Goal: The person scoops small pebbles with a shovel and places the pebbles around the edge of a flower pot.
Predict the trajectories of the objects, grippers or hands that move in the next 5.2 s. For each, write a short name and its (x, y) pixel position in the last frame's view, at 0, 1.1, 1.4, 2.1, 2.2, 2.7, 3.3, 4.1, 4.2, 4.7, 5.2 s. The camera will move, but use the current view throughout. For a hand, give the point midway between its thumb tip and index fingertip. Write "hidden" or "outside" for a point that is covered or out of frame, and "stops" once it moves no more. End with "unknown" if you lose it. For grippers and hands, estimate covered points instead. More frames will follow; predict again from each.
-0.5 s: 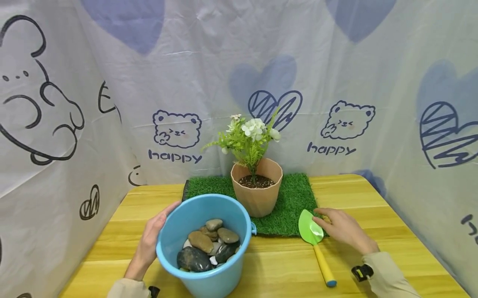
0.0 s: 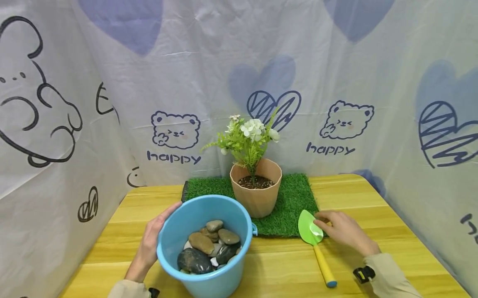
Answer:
light blue plastic bucket: (205, 245) (232, 244) (237, 243) (251, 244) (253, 244) (260, 243) stops
green toy shovel with yellow handle: (315, 243) (315, 243) (315, 243) (315, 243) (315, 243) (315, 244) (318, 243) (313, 213) (313, 210) (300, 189) (291, 193)
left hand: (172, 207) (197, 208) (201, 208) (211, 208) (213, 208) (218, 208) (224, 205) (230, 199) stops
right hand: (308, 215) (309, 218) (310, 220) (315, 241) (315, 243) (313, 248) (316, 250) (312, 219) (311, 214) (302, 195) (295, 197)

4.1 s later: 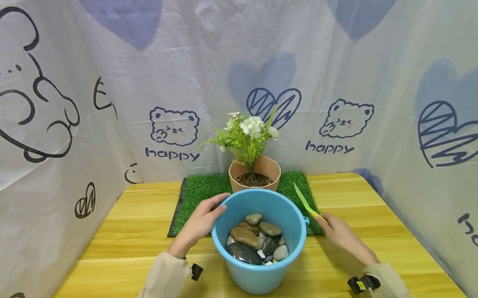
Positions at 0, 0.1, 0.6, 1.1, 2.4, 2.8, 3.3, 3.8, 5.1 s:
green toy shovel with yellow handle: (311, 211) (311, 208) (298, 187) (289, 191) (281, 218) (281, 222) (279, 223) (276, 219) (267, 211)
small gray-beige pebble: (254, 219) (254, 219) (254, 219) (254, 219) (254, 219) (254, 219) (254, 219) (252, 216) (237, 214)
right hand: (310, 217) (309, 212) (301, 193) (293, 195) (285, 216) (285, 220) (283, 219) (279, 215) (271, 205)

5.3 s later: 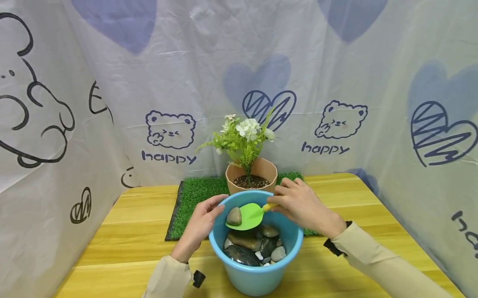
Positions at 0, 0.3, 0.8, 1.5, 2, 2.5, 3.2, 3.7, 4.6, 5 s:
green toy shovel with yellow handle: (264, 209) (264, 209) (270, 210) (269, 207) (270, 207) (271, 205) (275, 192) (275, 181) (268, 179) (264, 176)
small gray-beige pebble: (234, 216) (234, 215) (240, 213) (239, 207) (240, 206) (241, 205) (247, 189) (248, 175) (243, 175) (241, 175)
right hand: (267, 204) (268, 204) (275, 204) (274, 203) (275, 203) (277, 201) (282, 190) (280, 179) (271, 176) (268, 175)

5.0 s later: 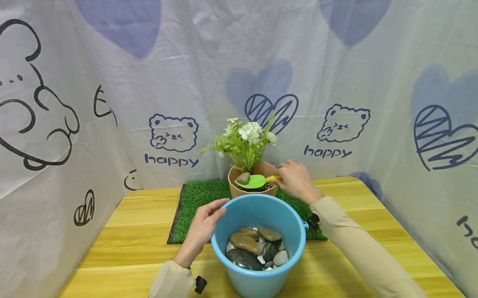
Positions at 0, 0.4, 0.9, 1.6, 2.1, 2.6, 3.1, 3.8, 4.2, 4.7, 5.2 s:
green toy shovel with yellow handle: (267, 180) (262, 181) (262, 182) (271, 179) (272, 179) (272, 179) (272, 179) (271, 179) (275, 184) (278, 194) (281, 197)
right hand: (270, 178) (266, 180) (264, 180) (272, 177) (274, 176) (274, 176) (274, 176) (277, 179) (281, 185) (284, 194) (287, 197)

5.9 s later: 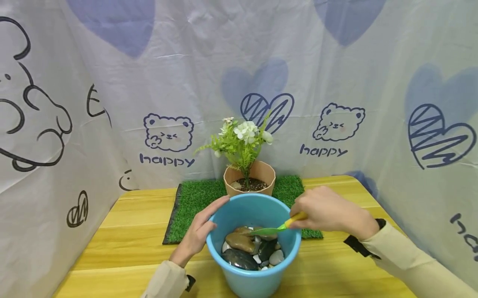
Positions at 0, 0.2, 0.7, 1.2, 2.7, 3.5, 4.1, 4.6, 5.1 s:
green toy shovel with yellow handle: (281, 228) (283, 231) (284, 234) (280, 231) (266, 220) (264, 217) (264, 217) (264, 214) (267, 213)
oval brown pebble: (266, 236) (266, 236) (266, 236) (263, 226) (244, 222) (241, 220) (239, 217) (239, 216) (240, 212)
right hand: (287, 222) (290, 227) (291, 225) (285, 225) (271, 216) (268, 213) (269, 211) (269, 209) (272, 208)

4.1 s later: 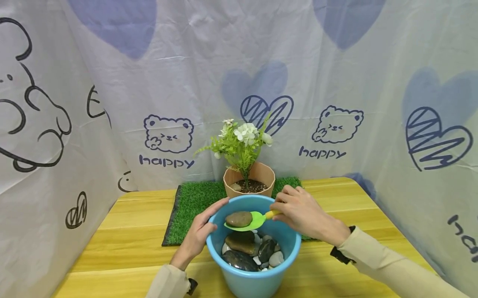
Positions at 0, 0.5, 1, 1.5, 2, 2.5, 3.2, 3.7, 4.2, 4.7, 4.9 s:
green toy shovel with yellow handle: (264, 218) (264, 215) (267, 214) (269, 214) (269, 213) (270, 212) (278, 207) (281, 196) (280, 185) (279, 177) (278, 178)
oval brown pebble: (239, 219) (239, 217) (240, 213) (242, 213) (242, 211) (243, 209) (251, 203) (255, 191) (259, 178) (261, 170) (261, 170)
right hand: (268, 212) (269, 210) (271, 209) (273, 210) (273, 209) (274, 209) (281, 204) (285, 194) (283, 185) (281, 180) (280, 181)

